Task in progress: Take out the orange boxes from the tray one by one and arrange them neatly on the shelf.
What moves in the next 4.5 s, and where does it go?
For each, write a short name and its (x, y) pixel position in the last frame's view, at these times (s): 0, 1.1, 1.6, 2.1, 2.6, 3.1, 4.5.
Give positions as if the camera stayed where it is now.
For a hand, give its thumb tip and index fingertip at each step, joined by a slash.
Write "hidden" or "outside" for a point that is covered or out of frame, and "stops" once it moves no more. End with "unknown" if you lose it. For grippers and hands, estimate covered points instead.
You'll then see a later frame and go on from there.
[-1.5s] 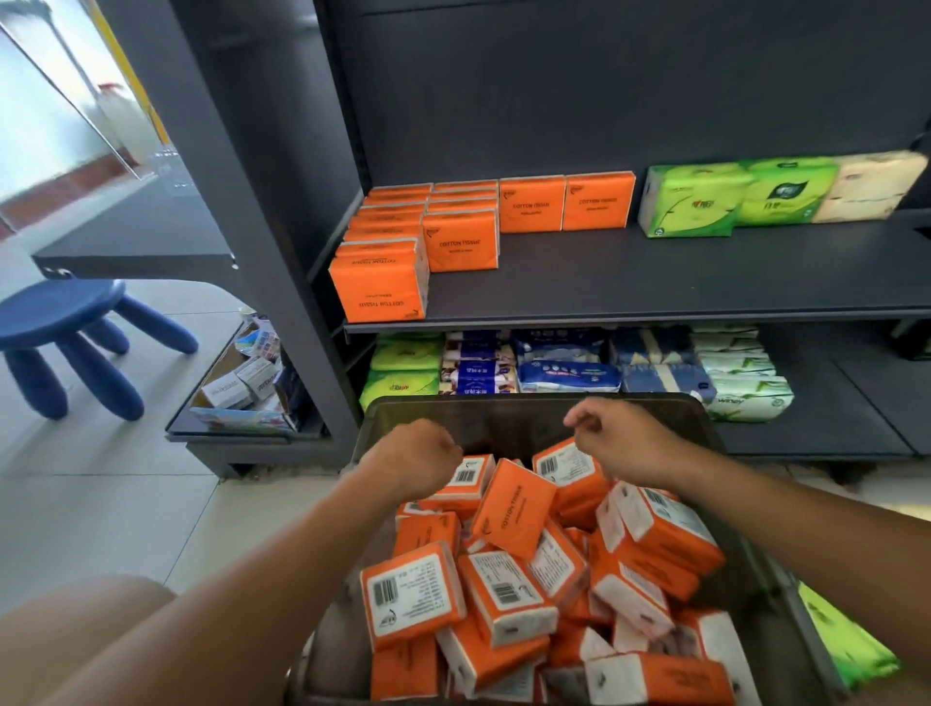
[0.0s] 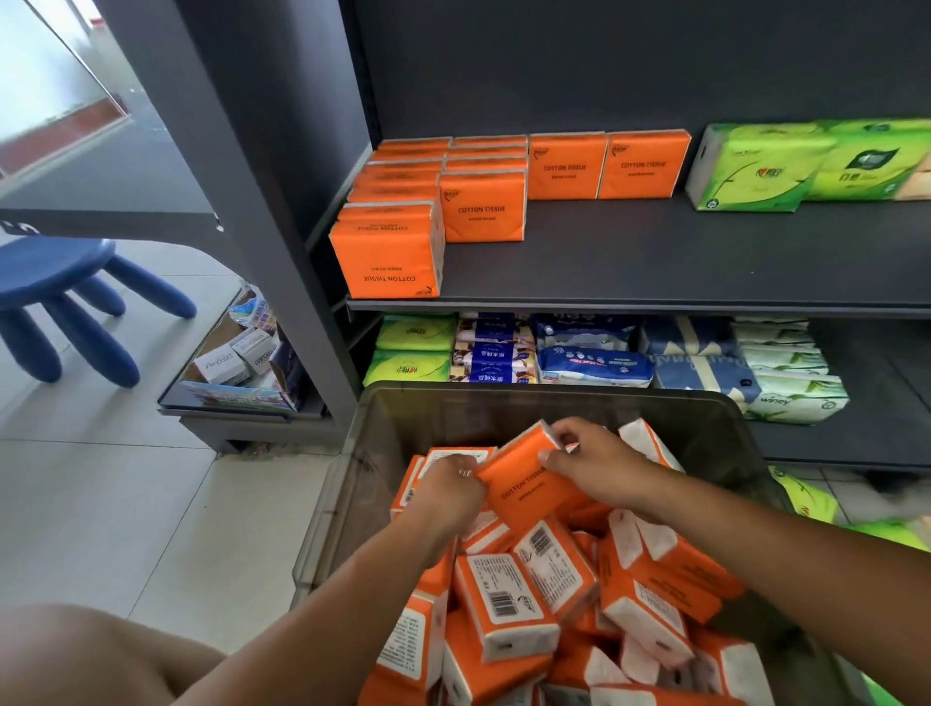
orange tissue pack: (527, 477) (550, 294) (561, 260) (504, 238) (485, 223) (484, 212) (484, 212)
left hand: (477, 481)/(486, 464) (485, 307)/(488, 291) (507, 302)/(525, 243) (503, 310)/(502, 263) (514, 285)/(496, 246) (525, 287)/(504, 252) (497, 491)/(495, 478)
right hand: (538, 446)/(537, 433) (587, 319)/(592, 278) (600, 282)/(608, 242) (542, 255)/(547, 218) (522, 240)/(526, 203) (528, 245)/(536, 195) (512, 651)/(491, 573)

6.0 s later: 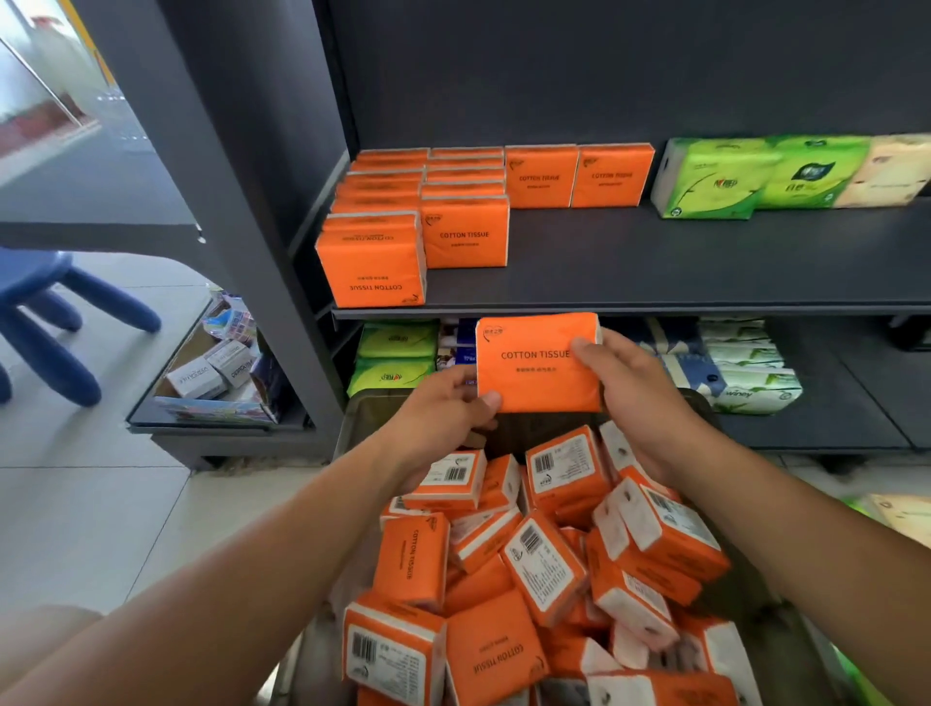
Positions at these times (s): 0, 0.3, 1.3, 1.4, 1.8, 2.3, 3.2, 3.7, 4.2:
orange tissue pack: (538, 362) (534, 325) (486, 253) (479, 248) (467, 242) (464, 234) stops
orange tissue pack: (448, 480) (448, 480) (448, 480) (448, 480) (448, 480) (448, 480) (448, 480) (445, 475) (458, 460)
left hand: (493, 397)/(501, 379) (486, 354)/(486, 327) (520, 346)/(483, 271) (520, 347)/(487, 272) (511, 344)/(488, 269) (507, 342)/(493, 273) (462, 455)/(463, 451) (414, 477)/(421, 472) (425, 464)/(433, 459)
right hand: (576, 337)/(556, 330) (574, 310)/(561, 287) (518, 265)/(524, 228) (512, 260)/(517, 224) (502, 256)/(500, 219) (510, 261)/(526, 213) (529, 452)/(515, 421) (471, 504)/(454, 452) (474, 468)/(469, 439)

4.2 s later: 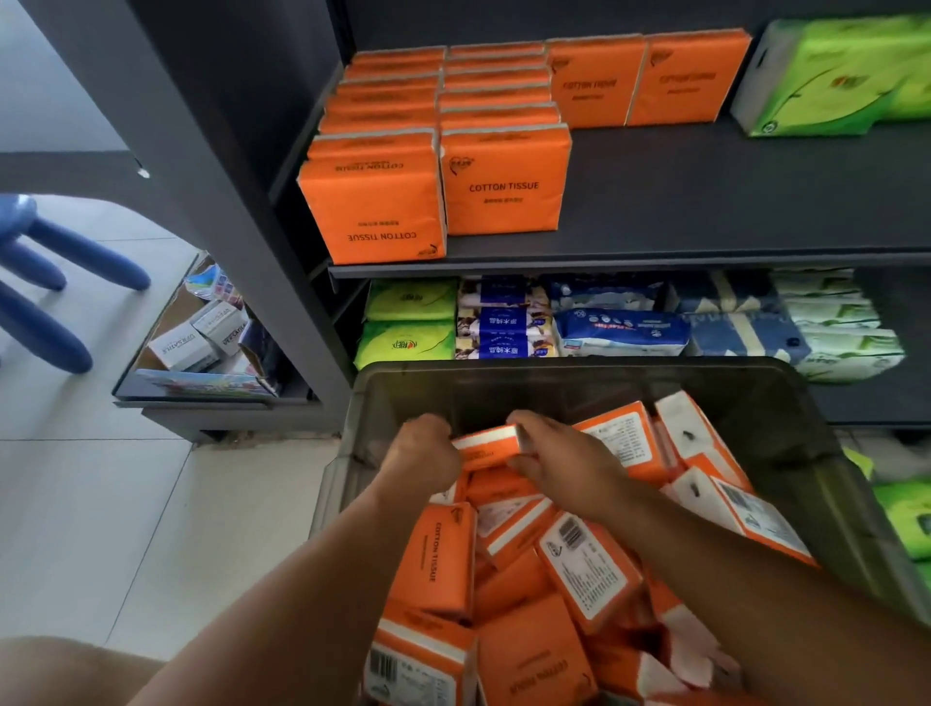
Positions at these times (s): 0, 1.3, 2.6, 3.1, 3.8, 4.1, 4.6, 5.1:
orange tissue pack: (487, 445) (581, 233) (508, 201) stops
orange tissue pack: (436, 558) (436, 558) (436, 558) (436, 558) (436, 558) (436, 558) (437, 555) (472, 528)
left hand: (448, 450)/(457, 443) (516, 280)/(530, 259) (518, 321)/(505, 223) (521, 331)/(510, 235) (497, 449)/(497, 435) (450, 496)/(462, 479) (424, 508)/(439, 472) (430, 489)/(451, 486)
right hand: (508, 456)/(500, 421) (626, 246)/(642, 176) (546, 208)/(551, 148) (573, 235)/(621, 159) (594, 432)/(584, 392) (534, 528)/(525, 507) (420, 597)/(439, 568) (502, 519)/(503, 530)

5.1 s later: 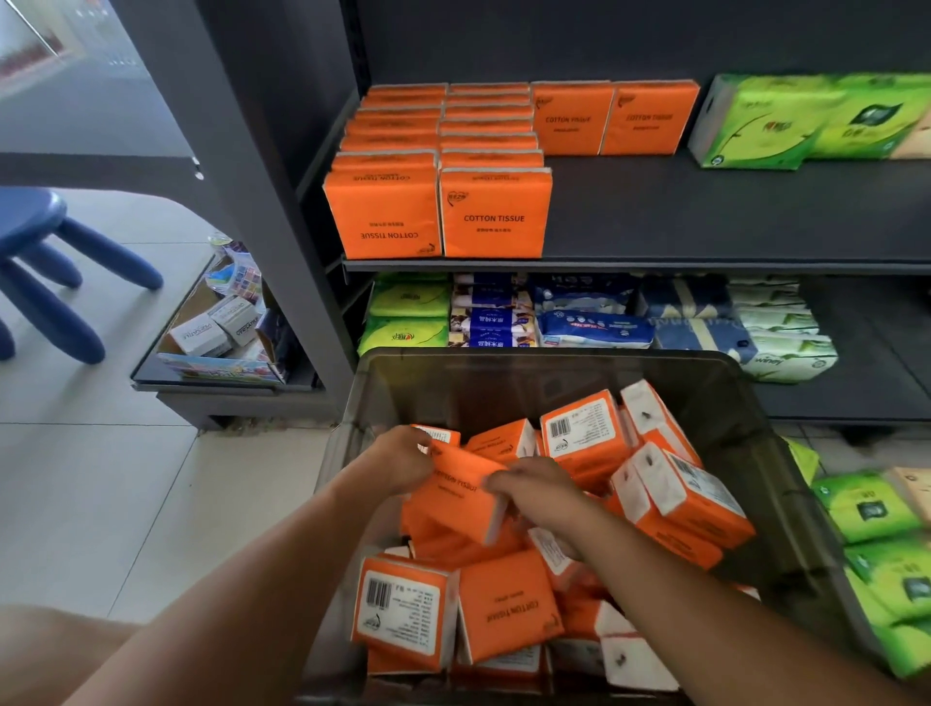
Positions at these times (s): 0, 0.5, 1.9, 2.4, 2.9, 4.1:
orange tissue pack: (458, 492) (558, 384) (614, 133) (597, 115) (615, 111) (615, 111)
left hand: (422, 457)/(441, 457) (508, 431)/(508, 399) (634, 199)/(602, 162) (606, 181)/(575, 143) (614, 204)/(590, 190) (578, 442)/(571, 441)
right hand: (484, 479)/(484, 489) (593, 353)/(591, 354) (622, 148)/(629, 119) (604, 128)/(612, 109) (652, 166)/(642, 140) (658, 426)/(663, 390)

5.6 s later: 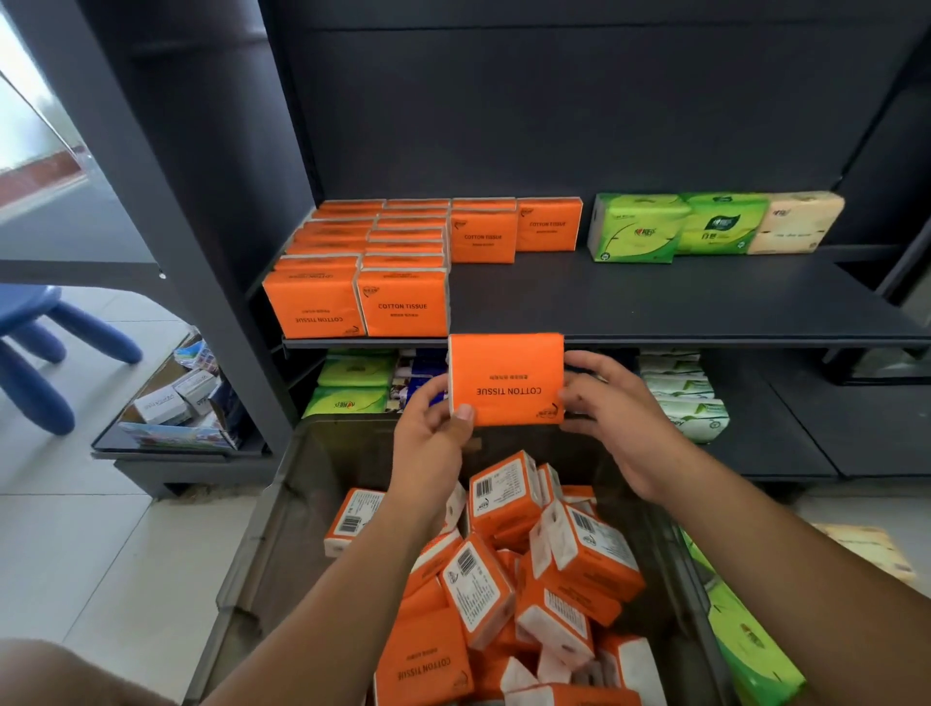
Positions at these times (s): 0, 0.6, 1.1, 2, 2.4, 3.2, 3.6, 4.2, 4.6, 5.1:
orange tissue pack: (505, 378) (512, 369) (544, 317) (497, 252) (487, 244) stops
orange tissue pack: (594, 550) (594, 550) (594, 550) (594, 550) (594, 550) (594, 550) (594, 550) (594, 550) (582, 538) (560, 494)
left hand: (467, 406)/(456, 376) (476, 390)/(463, 363) (519, 366)/(504, 325) (519, 289)/(503, 264) (511, 279)/(487, 246) (528, 323)/(509, 315) (502, 414)/(492, 410) (499, 506)/(495, 501) (501, 508)/(501, 495) (527, 502)/(535, 465)
right hand: (559, 387)/(555, 356) (549, 370)/(561, 317) (574, 321)/(579, 287) (524, 266)/(520, 237) (514, 256)/(514, 224) (561, 329)/(557, 302) (598, 438)/(591, 417) (610, 600)/(585, 506) (614, 569)/(590, 503) (592, 473)/(577, 455)

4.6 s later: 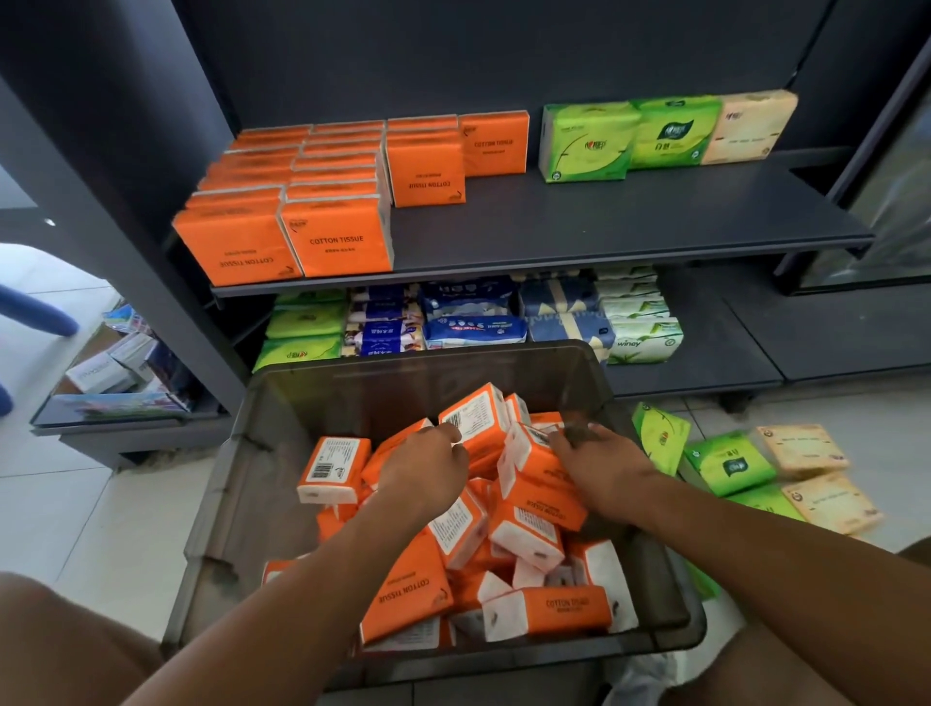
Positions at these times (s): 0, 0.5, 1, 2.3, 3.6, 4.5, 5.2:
orange tissue pack: (544, 460) (516, 420) (485, 322) (452, 202) (427, 185) stops
orange tissue pack: (541, 498) (541, 498) (541, 498) (541, 498) (541, 498) (541, 498) (529, 480)
left hand: (458, 438)/(459, 426) (480, 429)/(487, 392) (443, 338)/(447, 322) (463, 238)/(456, 201) (460, 236)/(453, 223) (421, 418)/(424, 419) (438, 452)/(444, 437)
right hand: (571, 483)/(547, 426) (542, 394)/(527, 378) (528, 319)/(523, 289) (480, 213)/(482, 180) (467, 213)/(451, 179) (559, 476)/(545, 443) (544, 514)/(524, 449)

